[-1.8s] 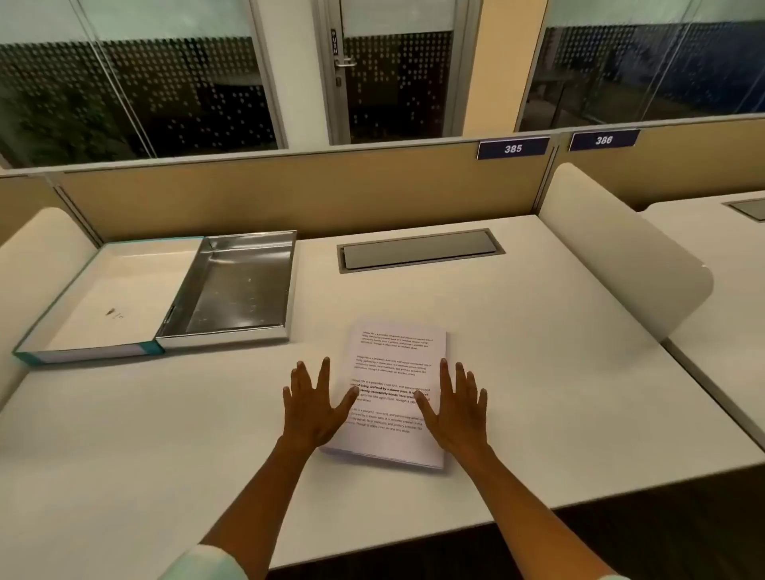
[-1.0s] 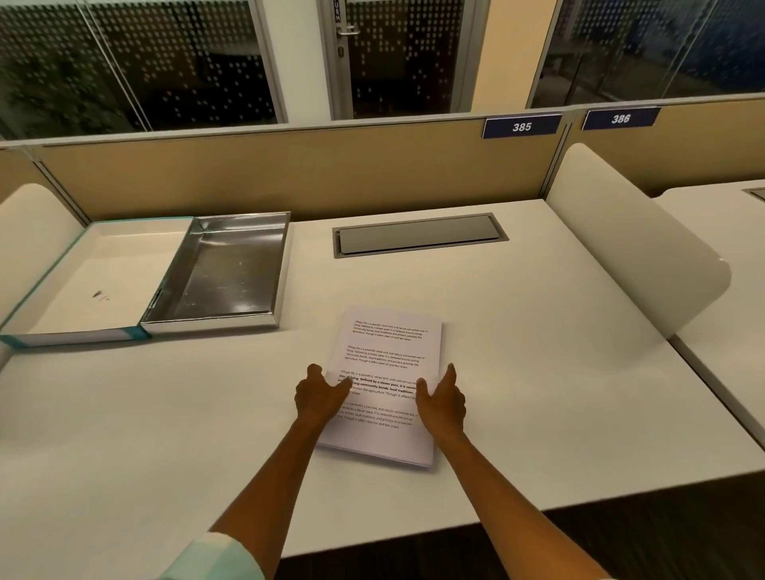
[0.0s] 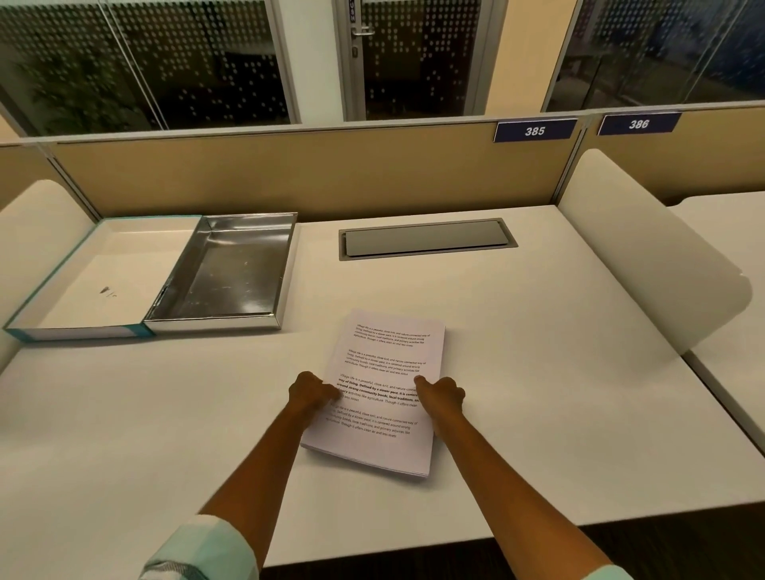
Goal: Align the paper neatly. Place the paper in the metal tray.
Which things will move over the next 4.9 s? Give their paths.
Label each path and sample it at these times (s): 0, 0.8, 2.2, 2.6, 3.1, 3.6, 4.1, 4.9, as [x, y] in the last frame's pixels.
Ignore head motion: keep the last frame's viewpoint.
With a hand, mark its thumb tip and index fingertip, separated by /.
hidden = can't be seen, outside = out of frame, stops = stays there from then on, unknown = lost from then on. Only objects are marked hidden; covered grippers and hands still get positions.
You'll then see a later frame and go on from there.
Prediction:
stack of printed paper: [380, 387] [380, 385] [368, 345] [365, 354] [365, 353] [368, 343] [367, 340] [296, 323]
left hand: [344, 396]/[326, 392] [342, 406]/[330, 393] [339, 353]/[324, 332] [279, 258]/[308, 294] [289, 264]/[303, 290] [322, 354]/[307, 331] [310, 360]/[303, 343] [244, 331]/[244, 323]
right hand: [419, 378]/[431, 388] [418, 379]/[431, 374] [413, 345]/[423, 321] [436, 257]/[425, 271] [425, 259]/[421, 274] [415, 342]/[426, 312] [424, 338]/[425, 318] [344, 301]/[345, 297]

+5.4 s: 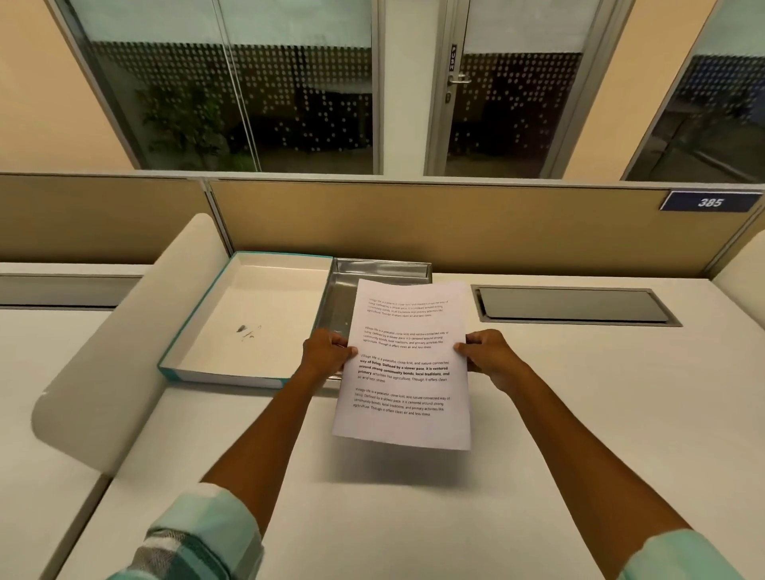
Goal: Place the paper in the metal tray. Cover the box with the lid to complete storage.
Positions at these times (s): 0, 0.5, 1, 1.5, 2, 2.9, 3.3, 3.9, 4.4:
stack of printed paper: [405, 361] [376, 323] stops
teal and white box lid: [252, 317] [252, 317] [252, 317] [252, 317] [252, 317] [252, 317] [252, 320] [240, 293] [265, 278]
left hand: [358, 351]/[353, 352] [337, 310]/[330, 315] [342, 303]/[334, 304] [345, 307]/[338, 299] [327, 300]/[321, 297] [245, 367]/[215, 386] [253, 372]/[238, 380] [252, 329]/[222, 326] [277, 337]/[246, 320]
right hand: [456, 348]/[453, 347] [415, 310]/[423, 311] [408, 301]/[418, 303] [408, 304]/[417, 304] [425, 302]/[433, 298] [435, 363]/[436, 357] stops

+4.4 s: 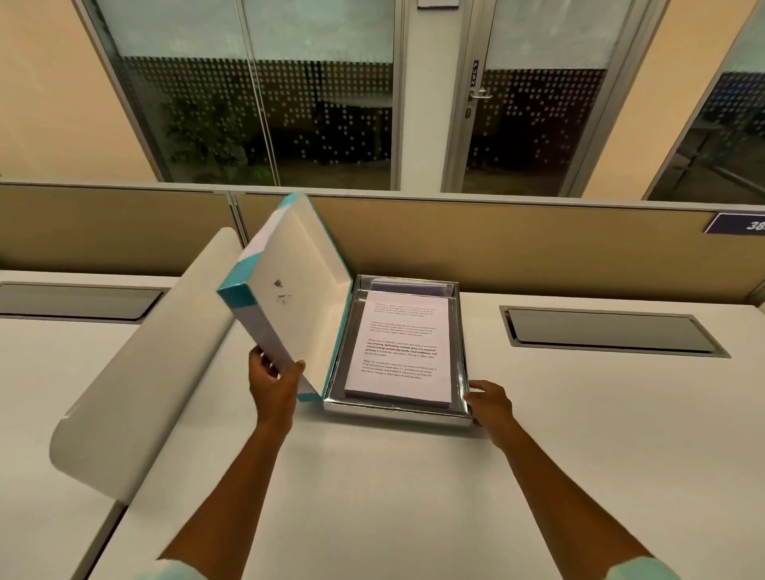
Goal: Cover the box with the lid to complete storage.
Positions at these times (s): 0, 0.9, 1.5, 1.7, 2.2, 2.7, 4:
teal and white box lid: [290, 297] [398, 322] [396, 330] [400, 332] [402, 340] [402, 343] [403, 347]
left hand: [304, 361]/[272, 342] [380, 404]/[395, 369] [392, 422]/[390, 379] [368, 386]/[342, 359] [347, 379]/[342, 373] [374, 362]/[362, 332] [398, 329]/[375, 301]
right hand: [468, 398]/[468, 385] [478, 367]/[465, 379] [458, 366]/[464, 387] [461, 369]/[467, 387] [464, 383]/[467, 392] [431, 365]/[453, 341] [424, 331]/[451, 307]

